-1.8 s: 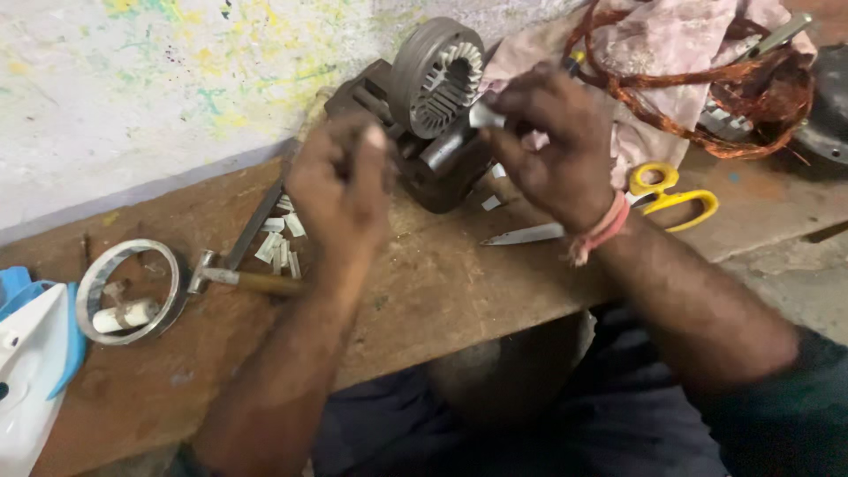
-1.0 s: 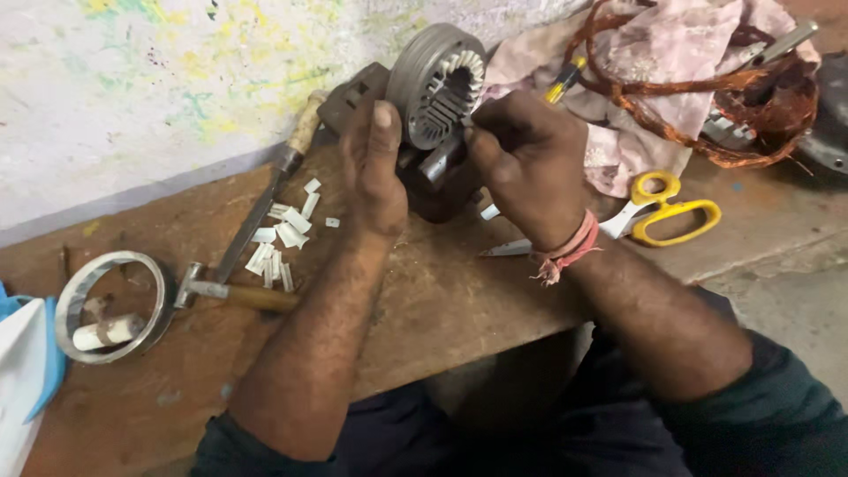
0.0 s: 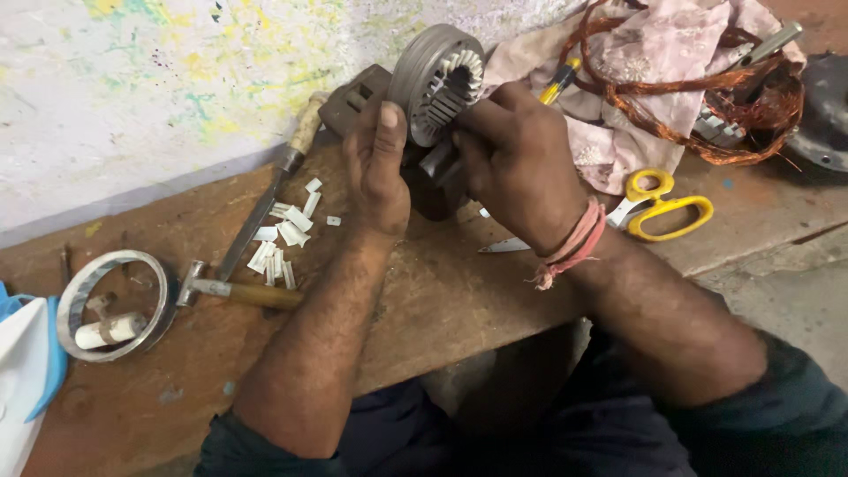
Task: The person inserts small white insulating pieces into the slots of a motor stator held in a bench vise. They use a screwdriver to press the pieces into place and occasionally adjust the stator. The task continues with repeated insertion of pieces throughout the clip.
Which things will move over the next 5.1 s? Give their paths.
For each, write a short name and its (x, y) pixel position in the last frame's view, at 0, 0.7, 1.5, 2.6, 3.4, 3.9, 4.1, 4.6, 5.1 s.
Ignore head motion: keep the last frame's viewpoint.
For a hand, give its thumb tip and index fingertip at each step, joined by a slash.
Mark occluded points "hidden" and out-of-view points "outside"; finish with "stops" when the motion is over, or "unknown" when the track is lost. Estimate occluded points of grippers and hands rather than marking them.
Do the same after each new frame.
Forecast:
left hand: (383, 115)/(415, 88) (386, 124)/(413, 85) (453, 149)/(430, 98) (455, 147)/(429, 99) (458, 145)/(425, 98) (444, 141)/(429, 93) (445, 143)/(431, 98) (457, 143)/(424, 84) (460, 146)/(426, 90)
right hand: (463, 135)/(459, 123) (459, 140)/(490, 121) (483, 141)/(459, 52) (470, 116)/(466, 61) (473, 118)/(469, 64) stops

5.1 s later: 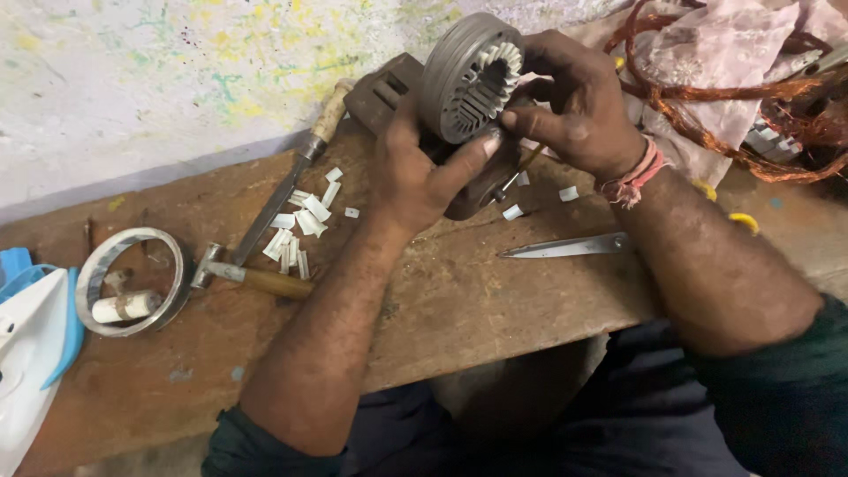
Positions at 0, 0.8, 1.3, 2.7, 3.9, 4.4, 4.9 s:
yellow-handled scissors: (616, 242) (616, 242) (616, 242) (616, 242) (616, 242) (647, 235) (667, 253)
left hand: (487, 147)/(455, 84) (486, 148)/(454, 89) (463, 159)/(408, 83) (293, 189)/(302, 183) (457, 291)/(468, 274) (457, 289)/(475, 269) (458, 283)/(473, 263)
right hand: (507, 115)/(502, 56) (508, 112)/(502, 58) (525, 95)/(514, 55) (535, 70)/(526, 60) (575, 130)/(574, 133) (548, 279)/(540, 258) (552, 268)/(530, 236)

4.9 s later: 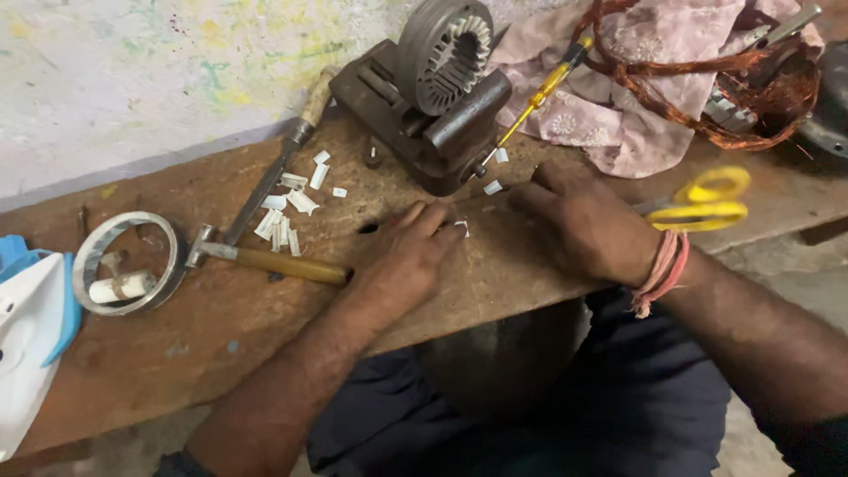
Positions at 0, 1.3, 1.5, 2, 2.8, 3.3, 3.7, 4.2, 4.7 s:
yellow-handled scissors: (641, 211) (620, 205) (616, 207) (625, 220) (636, 227) (657, 223) (651, 218) (609, 182) (604, 186)
small white insulating piece: (462, 228) (465, 223) (466, 224) (464, 222) (470, 221) (483, 219) stops
left hand: (446, 250)/(460, 231) (452, 268)/(463, 247) (456, 265)/(462, 253) (454, 264)/(465, 241) (453, 260)/(462, 244) (462, 262)/(473, 227) (471, 280)/(477, 244) stops
right hand: (534, 231)/(513, 201) (487, 226)/(473, 204) (484, 225)/(468, 202) (489, 222)/(492, 203) (529, 251)/(503, 213) (525, 235)/(505, 210) (515, 231)/(502, 215) (495, 221)/(470, 199) (489, 213)/(460, 194)

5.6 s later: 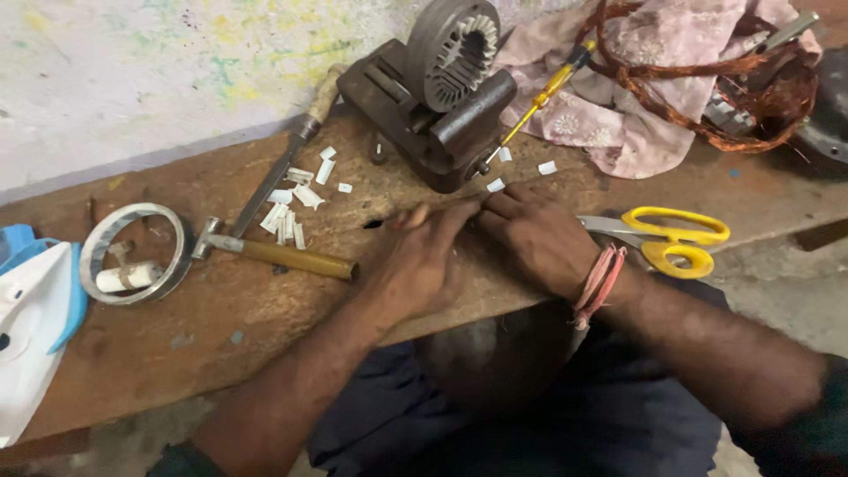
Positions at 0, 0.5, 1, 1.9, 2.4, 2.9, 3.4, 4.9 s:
yellow-handled scissors: (604, 227) (601, 221) (596, 180) stops
small white insulating piece: (476, 216) (475, 216) (480, 218) (459, 229) (455, 230) (486, 142) (474, 96) (475, 96)
left hand: (449, 257)/(467, 200) (455, 252)/(471, 200) (460, 253)/(466, 201) (449, 231)/(451, 206) (438, 226)/(444, 205) (434, 213)/(428, 192) (442, 216)/(441, 205) (448, 222)/(446, 208)
right hand: (498, 242)/(480, 216) (501, 259)/(482, 232) (504, 230)/(482, 201) (477, 248)/(477, 231) (466, 251)/(450, 215) (484, 156)/(497, 129) (479, 104)/(490, 101) (472, 107)/(490, 78)

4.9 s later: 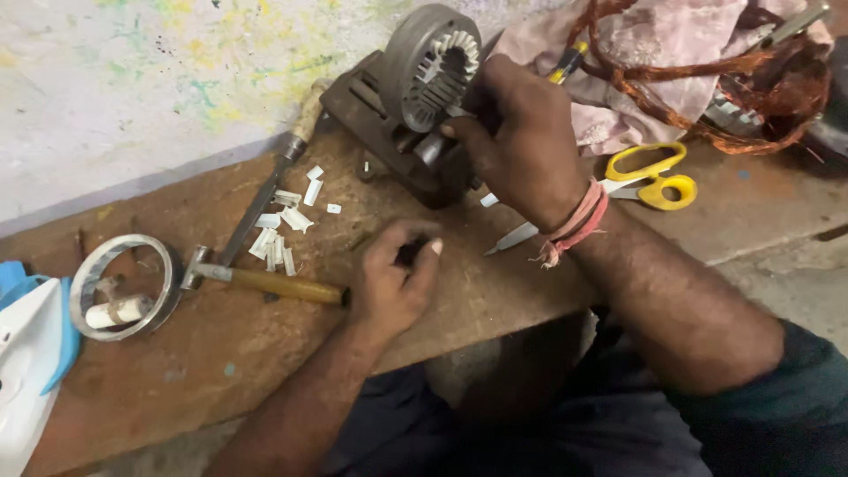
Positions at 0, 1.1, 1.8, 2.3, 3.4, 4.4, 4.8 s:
left hand: (435, 242)/(433, 227) (466, 114)/(350, 49) (449, 120)/(342, 27) (437, 135)/(362, 30) (463, 116)/(348, 40) (453, 111)/(353, 39) (456, 111)/(354, 41)
right hand: (452, 125)/(468, 95) (513, 29)/(506, 25) (485, 108)/(492, 89) (462, 118)/(470, 107) (513, 41)/(521, 59) (499, 55)/(509, 68) (498, 55)/(511, 71)

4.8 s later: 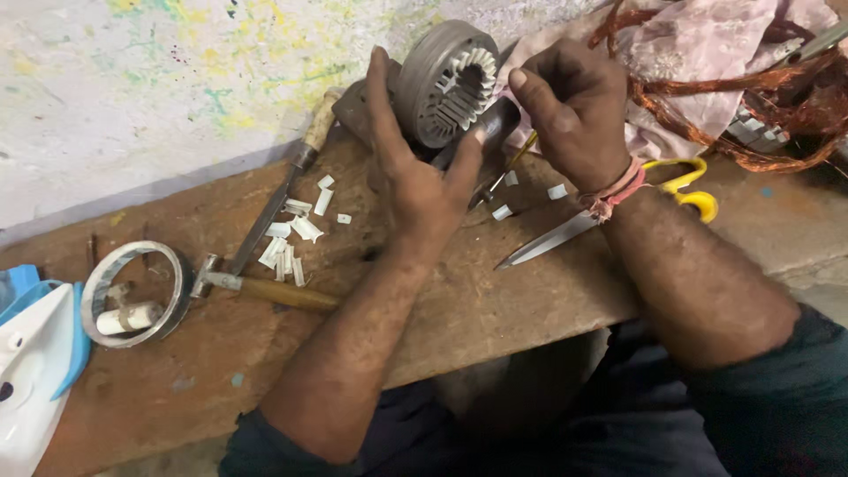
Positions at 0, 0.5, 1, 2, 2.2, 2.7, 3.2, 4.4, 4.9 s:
yellow and black screwdriver: (533, 138) (533, 138) (533, 138) (555, 108) (547, 108) (420, 267) (404, 279) (518, 148) (546, 160)
left hand: (471, 131)/(371, 60) (471, 126)/(378, 62) (468, 121)/(386, 61) (428, 23)/(434, 5) (437, 29)/(437, 12) (414, 52)/(443, 12) (406, 59)/(434, 14) (406, 66)/(437, 14) (403, 71)/(430, 9)
right hand: (516, 75)/(528, 91) (522, 74)/(533, 86) (581, 49)/(609, 44) (562, 51)/(570, 46) (552, 49)/(565, 44) (432, 305)/(424, 281) (426, 313)/(398, 298) (493, 207)/(495, 188) (478, 206)/(484, 180)

